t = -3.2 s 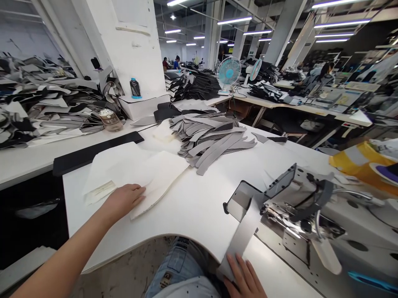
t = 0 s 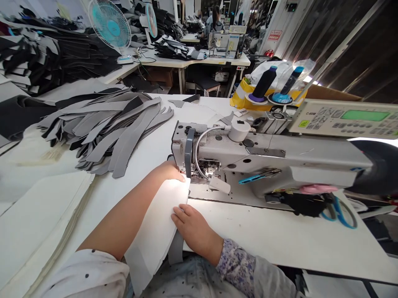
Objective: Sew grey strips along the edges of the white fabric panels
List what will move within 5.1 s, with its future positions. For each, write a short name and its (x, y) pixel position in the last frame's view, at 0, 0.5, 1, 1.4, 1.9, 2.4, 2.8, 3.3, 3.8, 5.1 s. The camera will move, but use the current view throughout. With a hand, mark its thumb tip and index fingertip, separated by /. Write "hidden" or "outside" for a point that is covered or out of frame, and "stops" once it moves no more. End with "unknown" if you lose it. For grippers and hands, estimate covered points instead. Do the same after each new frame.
grey fabric strip: (176, 247) (179, 241) (179, 239) (181, 239) (183, 232) (180, 221) (182, 209) (181, 202) (183, 195) (192, 114)
white fabric panel: (157, 227) (162, 205) (164, 200) (164, 191) (162, 180) (161, 172) (160, 166) (159, 157) (159, 153) (161, 146)
left hand: (184, 181)/(180, 176) (181, 213)/(175, 206) (174, 217)/(174, 224) (178, 205)/(179, 210) (180, 192)/(182, 195) (178, 193)/(179, 197) (179, 193)/(181, 194) (183, 183)/(185, 184) (180, 183)/(182, 186) (181, 181)/(182, 186)
right hand: (177, 223)/(172, 216) (180, 210)/(173, 210) (177, 249)/(174, 239) (181, 239)/(176, 229) (181, 236)/(178, 225) (178, 228)/(176, 216) (179, 226)/(180, 215) (178, 212)/(177, 202) (180, 213)/(179, 200) (183, 202)/(180, 193)

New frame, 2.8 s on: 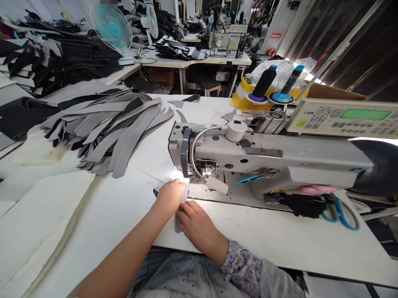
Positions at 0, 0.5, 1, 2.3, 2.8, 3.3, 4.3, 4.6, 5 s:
grey fabric strip: (180, 209) (179, 202) (181, 195) (190, 114) (195, 113) (201, 110) stops
white fabric panel: (159, 166) (158, 157) (158, 153) (160, 146) (160, 143) (167, 137) stops
grey fabric strip: hidden hidden hidden hidden (130, 137) (130, 137) (181, 223) stops
left hand: (177, 193)/(180, 194) (182, 183)/(184, 184) (179, 183)/(181, 186) (179, 181)/(181, 186) (181, 172)/(182, 170) (152, 156)/(153, 148) (178, 197)/(181, 189) (184, 196)/(186, 187) (183, 191)/(186, 183)
right hand: (177, 226)/(178, 215) (177, 212)/(176, 202) (178, 213)/(177, 200) (181, 202)/(179, 193) (186, 200)/(180, 192) (186, 199)/(179, 192) (186, 236)/(173, 229) (188, 236)/(176, 228) (184, 231)/(174, 223)

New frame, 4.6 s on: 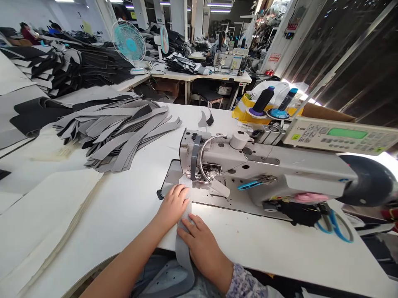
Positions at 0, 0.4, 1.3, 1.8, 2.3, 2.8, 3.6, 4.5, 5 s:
grey fabric strip: (183, 230) (182, 229) (176, 231) (179, 218) (180, 220) (179, 227) (172, 261) (173, 266) (172, 256)
white fabric panel: (44, 215) (44, 215) (44, 215) (44, 215) (44, 215) (46, 221) (155, 229) (158, 231) (156, 228)
left hand: (187, 199)/(189, 190) (186, 194)/(189, 187) (179, 189)/(182, 183) outside outside (15, 258)/(18, 267) (172, 222)/(179, 221) (180, 186)/(175, 186) unknown
right hand: (189, 239)/(178, 231) (185, 234)/(176, 225) (184, 228)/(174, 212) (175, 272)/(165, 267) (178, 264)/(181, 269) (184, 263)/(185, 270) (179, 230)/(175, 227) (183, 220)/(177, 211) (182, 214)/(178, 208)

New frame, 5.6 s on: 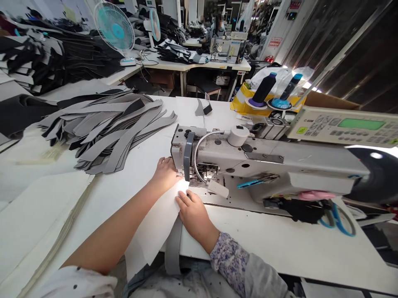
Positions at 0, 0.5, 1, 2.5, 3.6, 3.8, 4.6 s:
grey fabric strip: (173, 247) (172, 240) (178, 235) (177, 216) (181, 204) (181, 202) (195, 118)
white fabric panel: (157, 223) (161, 198) (160, 186) (157, 165) (157, 157) (157, 157) (157, 152)
right hand: (181, 208)/(176, 199) (178, 237)/(177, 233) (179, 244)/(175, 232) (176, 221)/(175, 207) (179, 222)/(177, 209) (179, 222)/(177, 208) (179, 210)/(178, 201)

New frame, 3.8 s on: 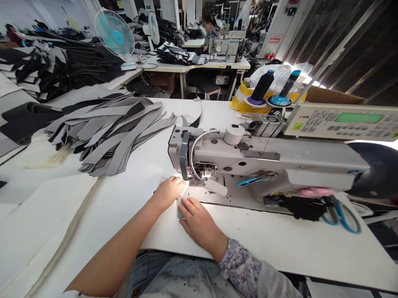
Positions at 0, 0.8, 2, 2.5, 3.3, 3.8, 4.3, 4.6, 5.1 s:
grey fabric strip: (182, 201) (194, 118) (197, 116) (201, 113) stops
white fabric panel: (157, 157) (157, 153) (160, 149) stops
grey fabric strip: hidden hidden (123, 146) (123, 146) (171, 221) (180, 229) (178, 229) (176, 226) (176, 218)
left hand: (178, 187)/(181, 191) (178, 188)/(183, 189) (183, 172)/(184, 172) (143, 157)/(142, 155) (165, 217)/(170, 218) (178, 201)/(183, 190) (178, 195)/(183, 186) (177, 191)/(182, 182) (151, 197)/(155, 187)
right hand: (179, 220)/(178, 207) (180, 209)/(178, 200) (186, 204)/(179, 197) (185, 205)/(177, 200) (174, 230)/(169, 227) (184, 238)/(180, 235) (183, 231)/(178, 228) (180, 224)/(175, 223) (182, 228)/(175, 222)

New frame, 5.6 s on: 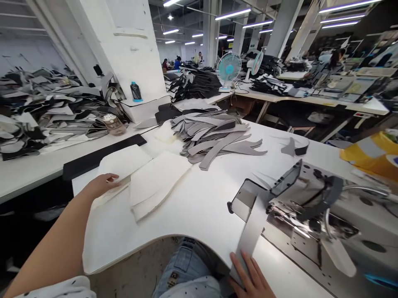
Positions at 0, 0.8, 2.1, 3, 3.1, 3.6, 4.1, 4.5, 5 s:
grey fabric strip: (252, 232) (250, 237) (241, 276) (235, 268) (235, 268) (233, 263) (234, 259) (238, 256) (243, 256)
white fabric panel: (159, 180) (161, 180) (227, 244) (224, 237) (224, 236) (226, 232) (227, 226) (231, 218) (240, 207)
left hand: (120, 177)/(116, 179) (149, 191)/(149, 194) (252, 209)/(243, 207) (259, 206)/(252, 201) (259, 206)/(252, 201) (261, 205)/(256, 201) unknown
right hand: (235, 280)/(231, 276) (236, 290)/(227, 277) (257, 249)/(249, 236) (252, 244)/(248, 235) (251, 245)/(247, 235) (253, 241)/(248, 233) (254, 235)/(249, 227) (258, 229)/(252, 223) (253, 265)/(251, 257)

